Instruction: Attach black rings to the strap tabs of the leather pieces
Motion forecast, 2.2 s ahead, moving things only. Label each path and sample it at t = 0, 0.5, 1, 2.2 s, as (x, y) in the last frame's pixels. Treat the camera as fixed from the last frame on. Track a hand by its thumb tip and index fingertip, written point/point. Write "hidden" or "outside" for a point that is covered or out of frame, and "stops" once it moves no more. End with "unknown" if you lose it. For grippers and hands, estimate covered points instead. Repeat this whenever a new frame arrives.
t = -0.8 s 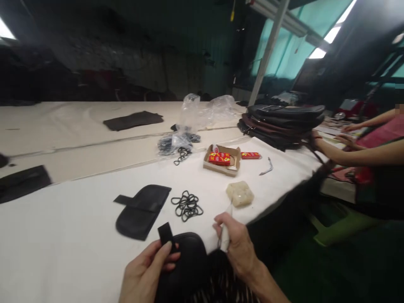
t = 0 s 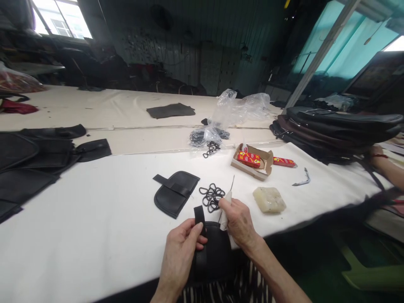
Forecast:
black leather piece with strap tab: (211, 249) (208, 251) (205, 256) (204, 258)
white glue bottle with needle tip: (225, 210) (231, 215) (226, 213) (226, 220)
black ring: hidden (209, 211) (204, 217) (202, 226)
left hand: (203, 221)/(206, 230) (202, 223)/(208, 221) (201, 224)/(208, 221) (201, 226)/(209, 225)
right hand: (224, 209)/(219, 214) (217, 206)/(219, 211) (211, 208)/(216, 212) (211, 220)/(215, 217)

